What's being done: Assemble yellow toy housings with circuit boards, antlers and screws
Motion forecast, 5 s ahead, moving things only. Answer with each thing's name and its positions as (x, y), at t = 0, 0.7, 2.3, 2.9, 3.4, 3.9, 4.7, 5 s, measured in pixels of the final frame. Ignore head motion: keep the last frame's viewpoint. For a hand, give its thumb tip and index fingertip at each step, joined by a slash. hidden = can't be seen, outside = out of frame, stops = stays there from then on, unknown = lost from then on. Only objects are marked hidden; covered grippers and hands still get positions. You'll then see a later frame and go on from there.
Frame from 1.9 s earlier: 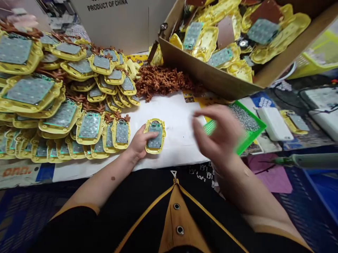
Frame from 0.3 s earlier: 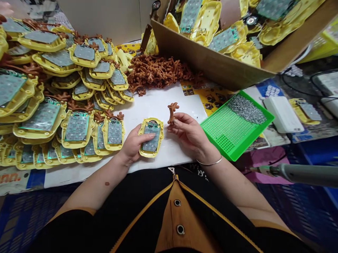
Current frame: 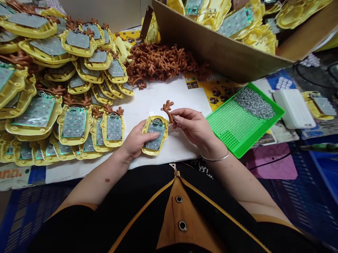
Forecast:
yellow toy housing with circuit board: (155, 135) (156, 143) outside outside stops
brown plastic antler: (168, 110) (163, 123) outside outside stops
yellow toy housing shell: (215, 1) (215, 1) (215, 1) (215, 1) outside outside (127, 59) (113, 63)
circuit board with wired speaker: outside outside outside outside outside (168, 51) (137, 121) (133, 116)
left hand: (162, 134)/(158, 123) (162, 142)/(163, 130) outside unknown
right hand: (173, 117)/(171, 114) (171, 129)/(168, 126) (162, 122)/(160, 122) unknown

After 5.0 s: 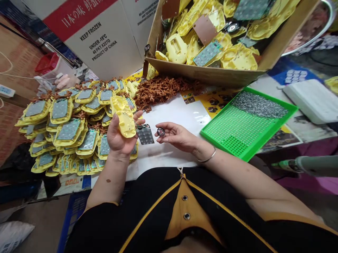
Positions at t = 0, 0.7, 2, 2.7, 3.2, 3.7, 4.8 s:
yellow toy housing shell: (124, 117) (158, 137) (160, 143) (160, 150) (164, 149) stops
circuit board with wired speaker: (145, 134) hidden hidden (177, 128) (171, 123) (176, 126) (178, 133)
left hand: (117, 111)/(128, 106) (155, 140)/(164, 130) (161, 133)/(162, 129) (166, 139)/(166, 137) (171, 140)/(168, 136) (169, 138)/(166, 136) (168, 139)/(167, 135)
right hand: (162, 142)/(157, 127) (159, 131)/(162, 127) (163, 134)/(156, 130) (169, 136)/(164, 132) (164, 123)/(169, 126) (170, 134)/(170, 123) (174, 130)/(175, 126)

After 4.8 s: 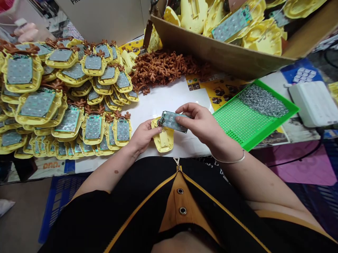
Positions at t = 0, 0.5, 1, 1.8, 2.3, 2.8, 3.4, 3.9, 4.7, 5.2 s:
yellow toy housing shell: (163, 136) (159, 130) (159, 130) (160, 130) (164, 141) (164, 141) (164, 139) (162, 135) (162, 133) (165, 133)
circuit board with wired speaker: (174, 122) (164, 132) (163, 131) (164, 131) (166, 142) (167, 143) (165, 140) (162, 136) (162, 135) (165, 134)
electric screwdriver: (324, 158) (324, 158) (324, 158) (324, 158) (324, 158) (324, 158) (324, 158) (324, 158) (324, 158) outside
left hand: (167, 128)/(165, 123) (164, 125)/(161, 118) (163, 126)/(161, 120) (164, 125)/(163, 121) (168, 135)/(166, 132) (170, 136)/(170, 133) (168, 131)/(168, 131) (169, 133)/(165, 122) (170, 131)/(167, 123) (174, 132)/(169, 124)
right hand: (175, 118)/(176, 114) (166, 133)/(167, 124) (165, 131)/(167, 123) (164, 131)/(166, 124) (169, 128)/(156, 125) (164, 143)/(163, 129) (166, 152)/(159, 125) (161, 145)/(160, 123) (164, 137)/(161, 120) (169, 137)/(168, 115)

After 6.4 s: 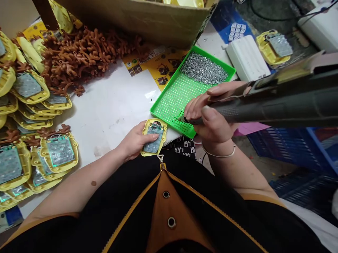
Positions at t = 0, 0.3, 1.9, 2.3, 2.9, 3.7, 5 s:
yellow toy housing shell: (154, 138) (154, 138) (153, 139) (153, 140) (153, 139) (144, 135) (139, 130)
circuit board with wired speaker: (153, 139) (153, 140) (153, 141) (153, 141) (153, 141) (144, 136) (140, 132)
electric screwdriver: (264, 104) (256, 99) (207, 115) (211, 104) (270, 104) (261, 120) (225, 145)
left hand: (162, 136)/(157, 126) (162, 137)/(157, 126) (160, 140)/(159, 128) (161, 139)/(159, 128) (160, 137)/(158, 128) (151, 131)/(146, 123) (145, 127)/(140, 119)
right hand: (201, 111)/(198, 73) (196, 108)/(193, 79) (149, 130)/(155, 110) (143, 127)/(146, 113) (188, 114)/(196, 101) (185, 126)/(188, 109) (142, 158)/(148, 152)

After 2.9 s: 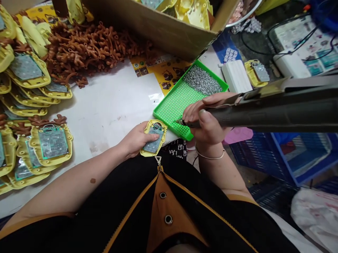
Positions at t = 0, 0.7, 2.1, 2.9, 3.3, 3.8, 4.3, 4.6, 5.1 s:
yellow toy housing shell: (154, 138) (146, 133) (141, 129) (101, 140) (103, 142) (103, 142) (104, 142) (103, 140) (102, 139)
circuit board with wired speaker: (153, 140) (146, 134) (142, 130) (101, 141) (102, 144) (103, 144) (104, 143) (103, 141) (102, 141)
electric screwdriver: (264, 112) (255, 126) (221, 148) (216, 151) stops
left hand: (161, 137)/(158, 128) (153, 130)/(148, 122) (148, 126)/(143, 118) (103, 136)/(106, 126) (103, 136)/(110, 128) (104, 138)/(111, 130) (105, 138)/(112, 129) (105, 135)/(112, 127) (105, 133)/(109, 127)
right hand: (198, 115)/(204, 105) (193, 125)/(195, 112) (152, 151)/(159, 145) (101, 107)/(96, 74) (72, 77)/(45, 52) (105, 82)/(103, 80) (67, 80)/(63, 68) (62, 83)/(50, 70) (83, 74)/(83, 68)

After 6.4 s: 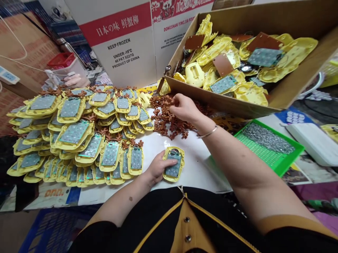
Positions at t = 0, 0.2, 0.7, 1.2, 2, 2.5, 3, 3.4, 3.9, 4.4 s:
yellow toy housing shell: (173, 164) (170, 163) (170, 164) (173, 166) (181, 171) (180, 175) (183, 179) (184, 181) (185, 182) (185, 186)
circuit board with wired speaker: (173, 165) (170, 165) (170, 166) (173, 168) (180, 173) (179, 176) (182, 181) (184, 182) (185, 184) (185, 188)
brown plastic antler: hidden (185, 124) (183, 153) (184, 154) (187, 147) (183, 153) (191, 159) (194, 160) (194, 162) (195, 165)
left hand: (180, 161)/(176, 155) (178, 161)/(172, 152) (178, 163)/(170, 153) (178, 163)/(177, 156) (191, 170)/(183, 160) (190, 174)/(186, 164) (193, 179)/(189, 169) (196, 181)/(192, 171) (195, 183)/(190, 171) (194, 186)/(189, 173)
right hand: (171, 108)/(170, 106) (182, 126)/(183, 123) (186, 156)/(181, 150) (194, 157)/(187, 158) (196, 154)/(195, 148) (190, 158)/(188, 152) (191, 162)/(189, 158) (193, 164)/(193, 162) (192, 165)/(194, 164) (193, 167)/(194, 169)

